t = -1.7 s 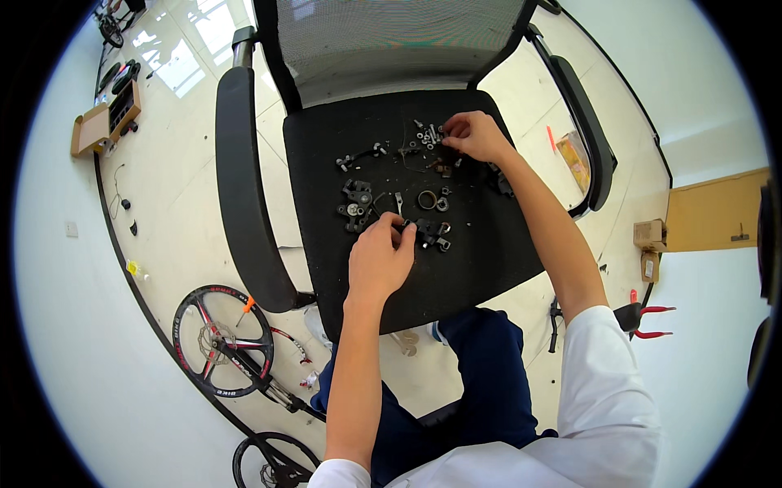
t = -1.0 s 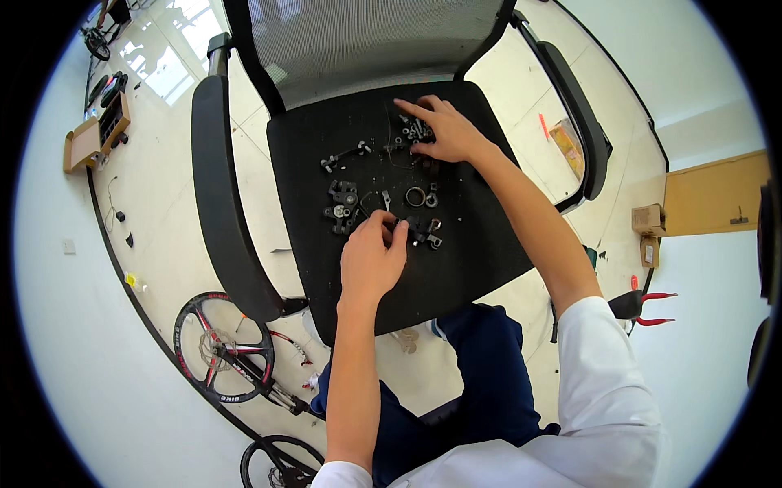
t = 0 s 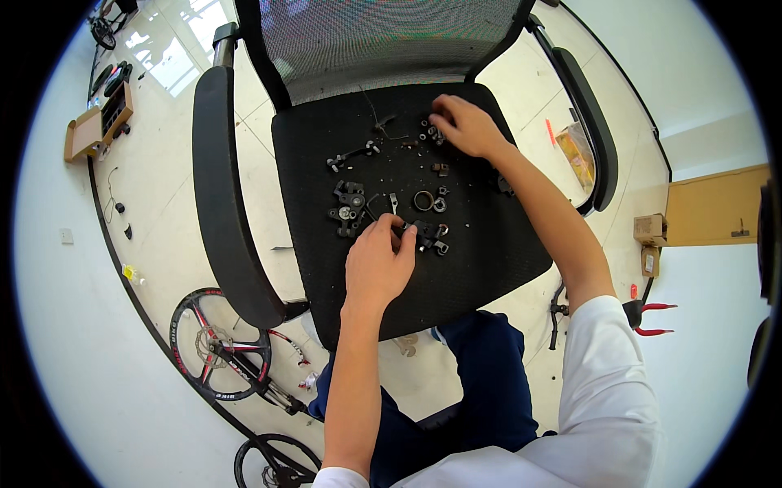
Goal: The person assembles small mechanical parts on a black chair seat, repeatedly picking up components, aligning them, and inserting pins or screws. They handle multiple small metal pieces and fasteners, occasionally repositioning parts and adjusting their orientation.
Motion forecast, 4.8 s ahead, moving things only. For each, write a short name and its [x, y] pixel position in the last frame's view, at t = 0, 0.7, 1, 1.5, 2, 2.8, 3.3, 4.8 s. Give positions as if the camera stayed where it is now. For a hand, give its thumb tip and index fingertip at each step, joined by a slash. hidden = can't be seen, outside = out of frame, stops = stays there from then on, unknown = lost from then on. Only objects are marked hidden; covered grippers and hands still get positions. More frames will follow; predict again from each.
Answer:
bunch of silver screws and washers: [433, 133] [463, 121] stops
tangled thin wire scrap: [382, 124] [382, 124] [382, 124] [382, 124] [382, 124] [382, 124] [382, 124] [391, 146]
left hand: [411, 230]/[398, 226] [410, 228]/[399, 227] [410, 230]/[399, 230] [410, 229]/[399, 227] [411, 227]/[400, 225] [412, 230]/[401, 228] [407, 231]/[398, 226] [375, 153]/[366, 146]
right hand: [435, 121]/[437, 108] [471, 141]/[465, 136] [460, 162]/[458, 153] [421, 128]/[422, 116] [406, 120]/[408, 106] [451, 104]/[461, 97] [421, 195]/[425, 184] [424, 181]/[425, 170]

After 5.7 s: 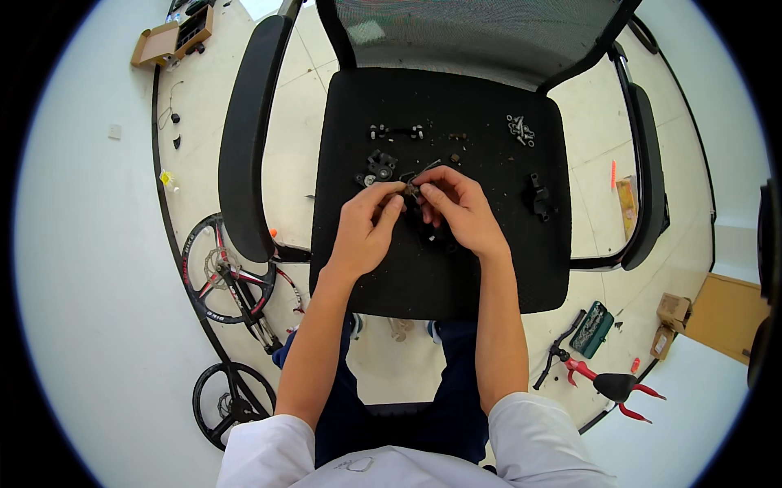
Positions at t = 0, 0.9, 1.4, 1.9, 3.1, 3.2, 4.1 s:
tangled thin wire scrap: [412, 187] [414, 191] [414, 186] [424, 189] [425, 204] [428, 201] [239, 323]
left hand: [398, 199]/[403, 191] [408, 201]/[400, 192] [402, 203]/[394, 199] [409, 210]/[410, 202] [408, 214]/[413, 206] [411, 213]/[414, 205] [240, 325]/[240, 329]
right hand: [423, 187]/[415, 188] [429, 179]/[417, 193] [447, 178]/[444, 169] [471, 159]/[457, 160] [444, 178]/[442, 183] [449, 176]/[446, 179] [440, 169]/[456, 174]

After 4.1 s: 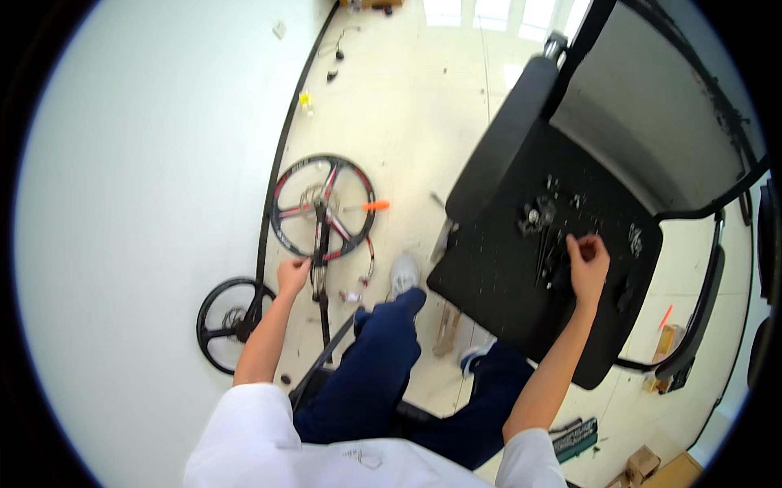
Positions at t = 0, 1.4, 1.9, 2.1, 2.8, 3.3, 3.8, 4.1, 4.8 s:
large metal ring: hidden [560, 260] [561, 273] [560, 270] [572, 274] [585, 275] stops
left hand: [309, 261]/[305, 264] [542, 267]/[539, 251] [546, 261]/[548, 252] [542, 262]/[538, 259] [555, 253]/[550, 252] stops
right hand: [570, 237]/[577, 248] [566, 259]/[573, 252] [563, 291]/[571, 274] [557, 283]/[566, 260] [563, 282]/[570, 262] [595, 268]/[591, 259] [597, 271]/[591, 261] [596, 273]/[592, 261] [569, 276]/[579, 262]

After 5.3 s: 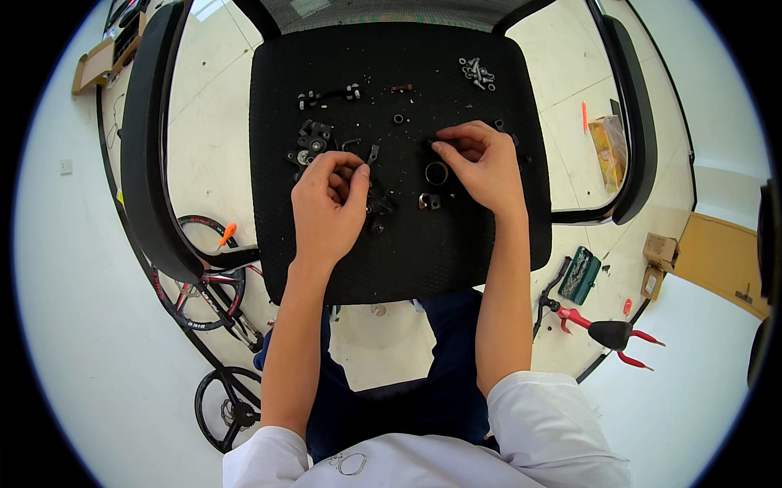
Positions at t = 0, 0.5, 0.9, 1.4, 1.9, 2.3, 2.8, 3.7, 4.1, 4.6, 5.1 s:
black brake caliper body: [381, 204] [381, 204] [381, 204] [381, 204] [381, 204] [381, 204] [381, 204] [383, 208] [383, 210] [397, 210] [402, 191]
left hand: [363, 170]/[360, 169] [363, 170]/[361, 167] [365, 169]/[363, 167] [359, 163]/[361, 165] [336, 181]/[352, 208] [232, 279]/[244, 287] [291, 318]/[291, 310] [380, 205]/[374, 183] [393, 216]/[384, 190] [403, 208]/[395, 182] [390, 181]/[390, 166]
right hand: [438, 146]/[441, 137] [435, 209]/[429, 197] [438, 198]/[436, 189] [447, 155]/[438, 145] [454, 133]/[437, 123] [432, 131]/[422, 126] [420, 188]/[426, 150] [422, 169]/[419, 149] [424, 174]/[425, 160] [432, 183]/[435, 166] [395, 203]/[411, 180]

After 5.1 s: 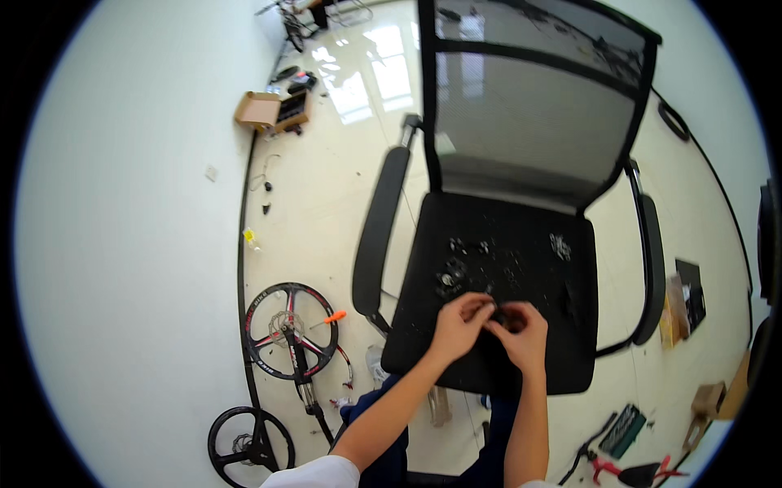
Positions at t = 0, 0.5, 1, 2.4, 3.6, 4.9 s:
left hand: [489, 310]/[491, 302] [493, 304]/[497, 298] [494, 310]/[495, 305] [484, 307]/[480, 305] [480, 327]/[478, 312] [493, 333]/[491, 320]
right hand: [488, 325]/[502, 312] [499, 319]/[506, 304] [501, 319]/[504, 308] [516, 335]/[519, 325] [508, 316]/[514, 301] [514, 326]/[515, 327]

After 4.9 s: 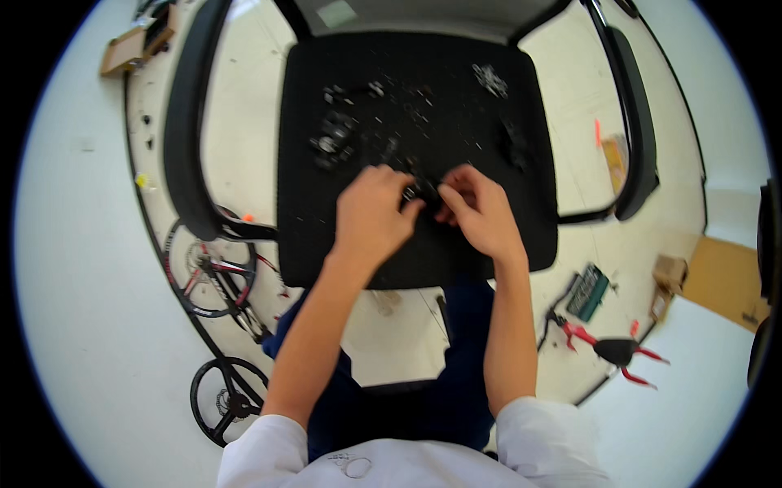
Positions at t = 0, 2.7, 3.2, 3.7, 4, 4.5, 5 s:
black brake caliper body: [420, 193] [402, 176] [402, 176] [407, 174] [410, 173] [421, 171] [428, 169]
flat metal lever arm: hidden hidden hidden hidden [393, 150] [385, 165] [399, 174]
left hand: [416, 203]/[409, 185] [401, 162]/[389, 175] [404, 162]/[392, 175] [398, 163]/[387, 169] [382, 174]/[377, 173] [386, 195]/[374, 179] [368, 159]/[357, 157]

